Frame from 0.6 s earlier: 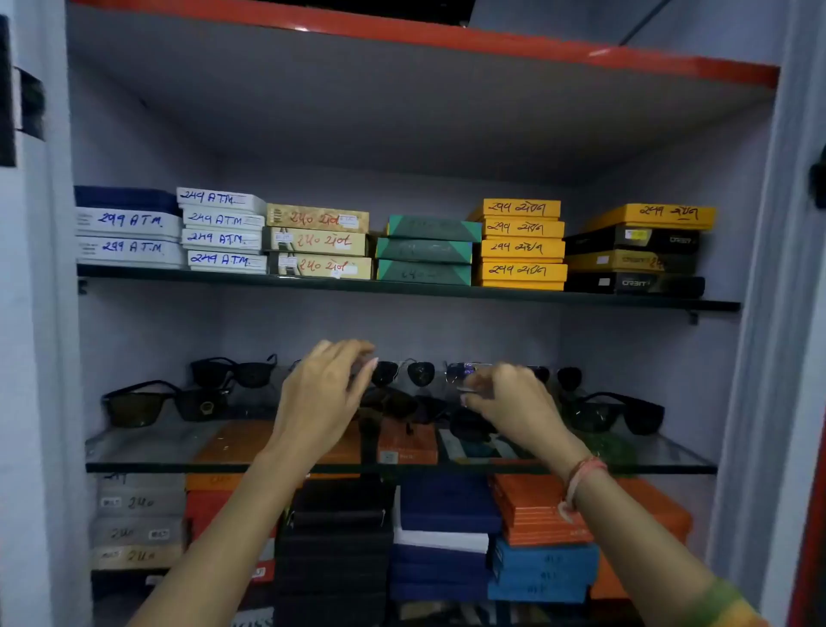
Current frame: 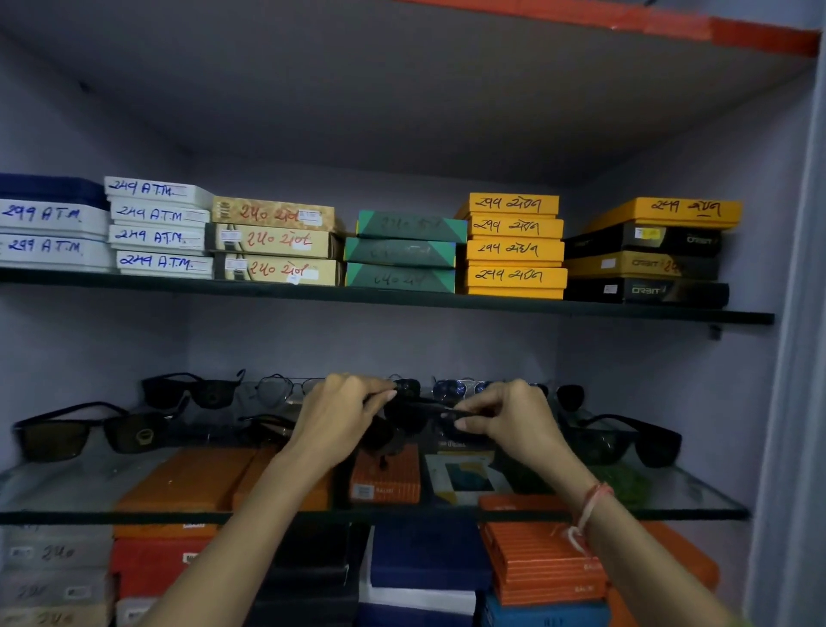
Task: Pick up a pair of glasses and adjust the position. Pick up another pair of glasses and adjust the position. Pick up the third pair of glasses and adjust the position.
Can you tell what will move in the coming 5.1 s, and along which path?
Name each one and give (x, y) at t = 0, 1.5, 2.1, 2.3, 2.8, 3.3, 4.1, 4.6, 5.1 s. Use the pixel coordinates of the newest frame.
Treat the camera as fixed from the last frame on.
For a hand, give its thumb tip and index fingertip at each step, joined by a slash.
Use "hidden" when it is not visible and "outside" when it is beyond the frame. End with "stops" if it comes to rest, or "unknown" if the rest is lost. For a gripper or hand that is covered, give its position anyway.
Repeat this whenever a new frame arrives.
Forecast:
black sunglasses: (421, 415) (490, 433) (496, 441) stops
brown-tinted sunglasses: (374, 433) (374, 433) (374, 433) (373, 434) (347, 429) (331, 414) (362, 420) (382, 428) (386, 445)
left hand: (394, 385)/(394, 372) (430, 401)/(427, 421) (442, 396)/(424, 419) (381, 382)/(375, 400) (318, 428)/(306, 435) (271, 385)/(286, 376) (313, 404)/(305, 408) (315, 389)/(311, 403) (329, 404)/(323, 415)
right hand: (456, 424)/(455, 407) (534, 398)/(533, 398) (511, 402)/(530, 404) (435, 395)/(438, 398) (359, 427)/(367, 414) (362, 411)/(361, 397) (396, 399)/(410, 399) (425, 375)/(427, 389) (433, 405)/(444, 411)

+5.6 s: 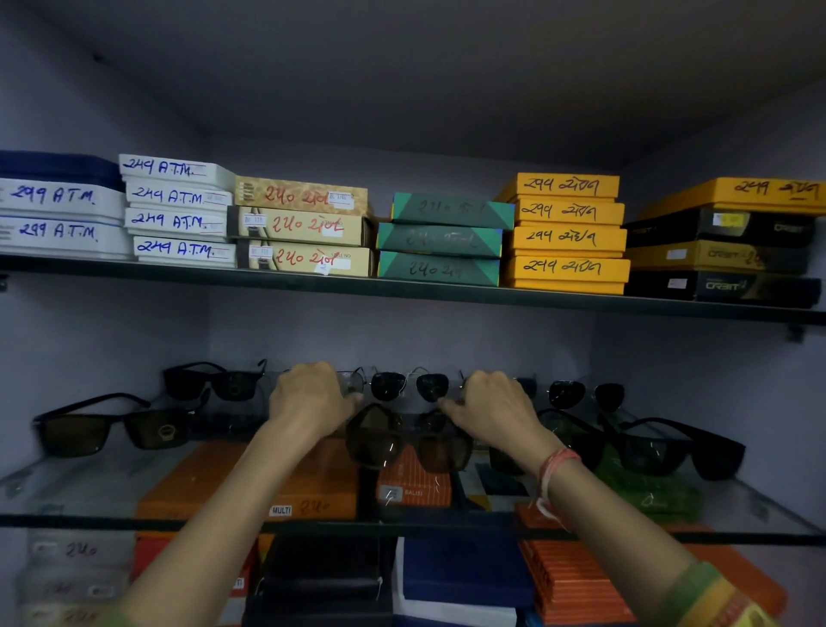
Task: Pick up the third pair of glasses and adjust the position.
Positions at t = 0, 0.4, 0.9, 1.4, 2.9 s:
thin-framed lightly tinted glasses: hidden (303, 416) (296, 417) (253, 439) (260, 443)
left hand: (358, 395)/(333, 408) (272, 409)/(266, 401) (245, 449)/(252, 410) (186, 415)/(179, 404) (146, 399)/(164, 396)
right hand: (441, 397)/(468, 414) (442, 379)/(448, 388) (331, 409)/(343, 392) (320, 417)/(339, 432) (248, 421)/(260, 411)

